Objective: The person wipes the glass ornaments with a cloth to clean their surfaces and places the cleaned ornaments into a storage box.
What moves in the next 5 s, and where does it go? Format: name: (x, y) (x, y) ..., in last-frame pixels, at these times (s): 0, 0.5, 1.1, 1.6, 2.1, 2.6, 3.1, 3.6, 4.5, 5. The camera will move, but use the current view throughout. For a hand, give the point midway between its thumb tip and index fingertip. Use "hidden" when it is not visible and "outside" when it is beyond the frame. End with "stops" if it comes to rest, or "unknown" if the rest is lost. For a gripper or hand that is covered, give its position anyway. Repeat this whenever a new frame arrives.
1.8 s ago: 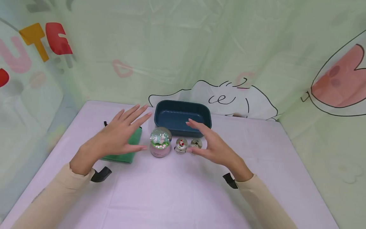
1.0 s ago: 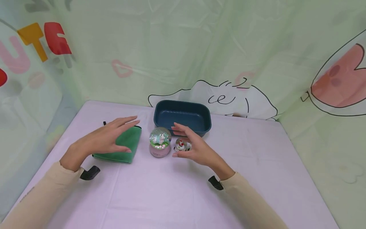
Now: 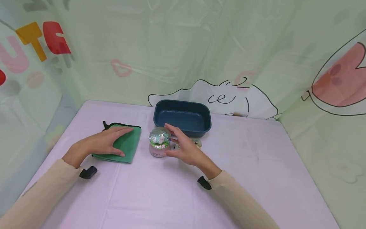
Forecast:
large snow globe with pink base: (160, 142) (159, 143) (159, 144) (155, 146) (155, 146) (155, 149) (155, 149) (156, 147) (162, 141) (166, 139)
right hand: (172, 139) (171, 139) (173, 138) (171, 142) (166, 147) (163, 149) (163, 148) (165, 143) (169, 145) (172, 144)

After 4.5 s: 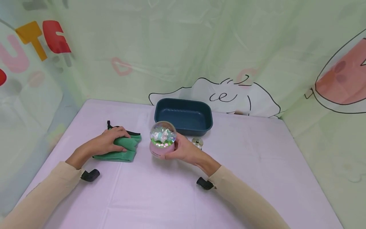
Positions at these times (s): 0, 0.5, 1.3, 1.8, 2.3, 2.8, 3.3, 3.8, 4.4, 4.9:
large snow globe with pink base: (163, 140) (167, 138) (170, 134) (174, 130) (173, 132) (173, 132) (176, 129) (182, 123) stops
green cleaning cloth: (120, 145) (120, 145) (124, 140) (133, 132) (142, 126) (147, 129) (152, 129) (156, 126) stops
left hand: (138, 145) (136, 144) (136, 132) (141, 125) (148, 121) (160, 121) (167, 123) (170, 116) stops
right hand: (170, 144) (172, 143) (177, 139) (182, 136) (181, 138) (179, 138) (182, 133) (190, 124) (195, 123) (195, 125)

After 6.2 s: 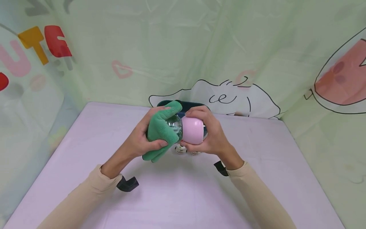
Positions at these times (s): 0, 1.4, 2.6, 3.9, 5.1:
large snow globe with pink base: (182, 129) (179, 122) stops
green cleaning cloth: (160, 130) (156, 123) stops
left hand: (177, 125) (172, 118) stops
right hand: (194, 129) (193, 120) (193, 126) (194, 124) (193, 123)

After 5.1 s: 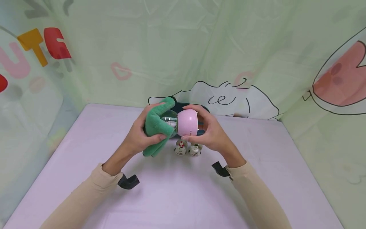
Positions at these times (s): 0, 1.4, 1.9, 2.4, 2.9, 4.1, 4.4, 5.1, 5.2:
right hand: (192, 124) (186, 129) (190, 129) (191, 127) (193, 124) (190, 128) (189, 129) (191, 131) (192, 130)

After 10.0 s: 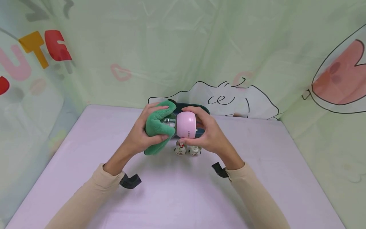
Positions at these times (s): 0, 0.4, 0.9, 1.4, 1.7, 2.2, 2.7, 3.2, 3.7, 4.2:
large snow globe with pink base: (177, 125) (176, 125) (175, 125) (176, 125) (178, 125) (180, 123) (183, 122) (181, 121) (178, 122) (178, 122)
right hand: (190, 126) (189, 128) (187, 129) (187, 130) (190, 128) (194, 125) (196, 121) (195, 122) (193, 124) (191, 126)

